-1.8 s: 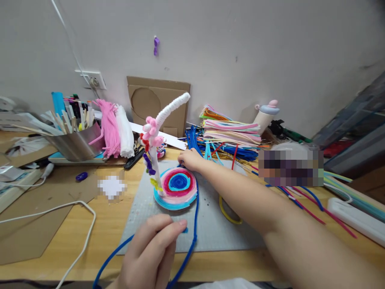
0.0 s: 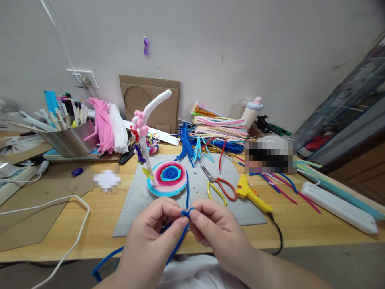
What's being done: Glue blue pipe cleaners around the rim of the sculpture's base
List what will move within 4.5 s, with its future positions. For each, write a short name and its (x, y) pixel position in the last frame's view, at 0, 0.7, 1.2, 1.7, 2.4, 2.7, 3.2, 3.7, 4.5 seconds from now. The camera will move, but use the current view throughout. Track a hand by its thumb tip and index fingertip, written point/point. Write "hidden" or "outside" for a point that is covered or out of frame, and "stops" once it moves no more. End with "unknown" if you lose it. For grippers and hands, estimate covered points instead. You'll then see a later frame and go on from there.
long blue pipe cleaner strand: (103, 260) (102, 254) (101, 253) (99, 254) (107, 249) (104, 245) (109, 247) (105, 243) (109, 242)
blue pipe cleaner: (191, 213) (238, 224) (246, 232) (246, 232) (240, 229) (202, 246) (186, 228) (197, 238) (189, 236)
left hand: (184, 217)/(182, 220) (174, 228)/(194, 214) (173, 233)/(193, 228) (174, 229)/(181, 232) (173, 232)/(173, 244) (176, 229)/(176, 242) (179, 232)/(183, 233) (182, 232)/(179, 244) (178, 234)/(182, 244)
right hand: (189, 209)/(193, 229) (179, 218)/(186, 229) (179, 238)/(186, 241) (179, 232)/(187, 234) (188, 244)/(197, 254) (188, 234)/(186, 240) (188, 231)/(195, 235) (192, 233)/(192, 241) (192, 238)/(195, 233)

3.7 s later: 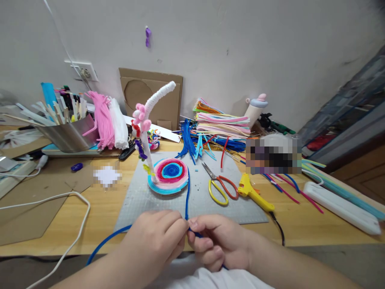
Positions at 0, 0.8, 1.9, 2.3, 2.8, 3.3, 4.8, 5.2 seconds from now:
long blue pipe cleaner strand: (105, 241) (110, 239) (104, 248) (107, 252) (150, 268) (75, 237) (74, 228) (81, 236)
blue pipe cleaner: (200, 236) (191, 234) (199, 234) (188, 236) (196, 228) (123, 210) (121, 209) (127, 211)
blue pipe cleaner: hidden hidden hidden hidden hidden hidden (203, 172) (188, 207)
left hand: (184, 230)/(181, 242) (179, 232)/(184, 242) (186, 232)/(184, 241) (177, 239)/(180, 245) (120, 208)/(120, 209) (173, 215)/(184, 215) (172, 212)/(179, 212) (182, 211)/(183, 216)
right hand: (194, 231)/(195, 239) (195, 236)/(197, 231) (192, 227)/(194, 236) (194, 250)/(199, 258) (223, 238)/(217, 240) (158, 227)/(153, 227) (209, 173)/(196, 168) (186, 210)/(185, 210)

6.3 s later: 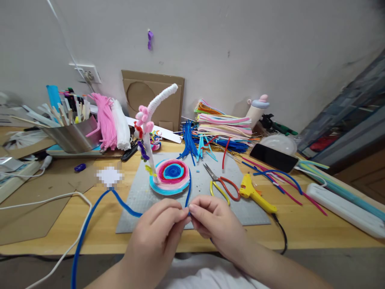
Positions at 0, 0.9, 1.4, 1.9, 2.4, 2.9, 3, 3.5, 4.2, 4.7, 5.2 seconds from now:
blue pipe cleaner: (134, 213) (129, 225) (127, 225) (138, 217) (136, 220) (132, 222) (132, 220) (130, 226) (132, 223) (133, 220) (128, 225)
blue pipe cleaner: (190, 214) (227, 260) (226, 261) (218, 263) (205, 249) (204, 250) (202, 246) (188, 236) (199, 236) (223, 229) (247, 223)
left hand: (182, 218)/(188, 219) (179, 233)/(189, 228) (174, 232)/(182, 237) (181, 238)/(183, 246) (178, 238)/(181, 253) (175, 239)/(177, 248) (178, 237)/(180, 248) (176, 242)/(177, 248) (181, 233)/(184, 240) (184, 233)/(184, 242) (170, 239)/(169, 251)
right hand: (187, 204)/(192, 219) (183, 230)/(190, 230) (183, 235)/(191, 236) (189, 237)/(192, 237) (192, 241)/(192, 243) (190, 240)/(193, 241) (192, 237)/(192, 242) (192, 244)/(200, 251) (192, 232)/(197, 237) (190, 234)/(195, 236) (201, 246)/(188, 242)

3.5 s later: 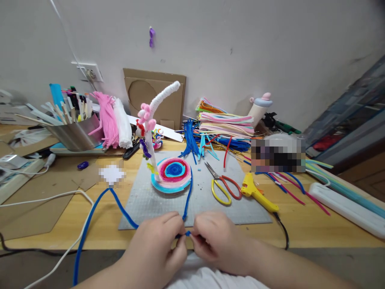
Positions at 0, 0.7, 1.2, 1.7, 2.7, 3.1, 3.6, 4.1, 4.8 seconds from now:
long blue pipe cleaner strand: (82, 239) (83, 237) (83, 236) (85, 234) (58, 212) (56, 206) (54, 209) (53, 208) (59, 213)
blue pipe cleaner: (189, 234) (201, 233) (224, 227) (249, 221) (104, 250) (97, 252) (174, 204) (170, 203) (183, 201)
blue pipe cleaner: hidden hidden hidden hidden hidden (185, 151) (190, 101) (197, 136) (220, 248)
left hand: (178, 238)/(179, 245) (183, 230)/(185, 237) (185, 230)/(185, 238) (171, 236)/(171, 248) (165, 203)/(173, 200) (163, 208)/(172, 211) (170, 212)/(183, 206) (168, 210)/(175, 206) (193, 203)/(185, 199)
right hand: (194, 241)/(202, 248) (194, 229)/(198, 234) (191, 231)/(196, 234) (202, 243)/(190, 239) (180, 206)/(175, 204) (181, 150)/(182, 147) (208, 84)/(202, 83) unknown

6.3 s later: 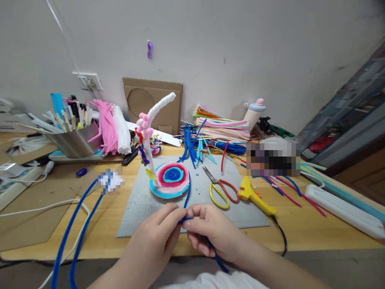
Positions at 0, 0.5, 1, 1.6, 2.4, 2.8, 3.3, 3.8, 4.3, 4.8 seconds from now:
long blue pipe cleaner strand: (69, 226) (72, 229) (70, 235) (76, 236) (71, 233) (63, 233) (68, 233) (67, 234) (72, 236) (70, 238)
blue pipe cleaner: (217, 258) (220, 262) (206, 244) (209, 250) (221, 199) (199, 246) (242, 243) (201, 240) (244, 238) (205, 243)
left hand: (177, 224)/(191, 215) (178, 232)/(186, 234) (179, 242)/(185, 244) (177, 239)/(180, 246) (178, 244)/(180, 247) (180, 240)/(184, 249) (178, 247)/(177, 253) (181, 237)/(183, 250) (181, 249)/(180, 254) (183, 243)/(188, 248)
right hand: (182, 224)/(185, 226) (186, 231)/(188, 231) (191, 236)/(191, 241) (193, 238)/(193, 245) (190, 250)/(199, 252) (194, 240)/(195, 245) (193, 252)/(201, 251) (196, 238)/(199, 242) (195, 263)/(204, 258) (199, 240)/(204, 244)

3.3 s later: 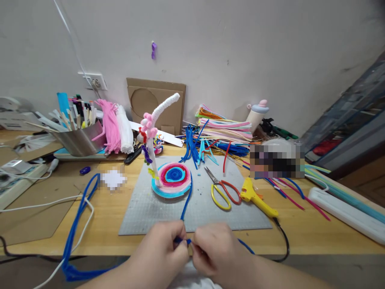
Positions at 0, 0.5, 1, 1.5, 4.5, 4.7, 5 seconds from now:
long blue pipe cleaner strand: (73, 229) (72, 230) (76, 232) (75, 233) hidden (136, 282) (157, 267)
blue pipe cleaner: (244, 244) (203, 240) (246, 238) (207, 243) hidden hidden hidden
left hand: (180, 246)/(179, 252) (183, 236)/(185, 249) (182, 248)/(181, 253) (184, 242)/(189, 247) unknown
right hand: (194, 251)/(202, 251) (197, 238)/(201, 242) (196, 262)/(205, 258) (201, 240)/(205, 243) (198, 211)/(194, 208) (194, 212)/(189, 206) (192, 215)/(179, 211)

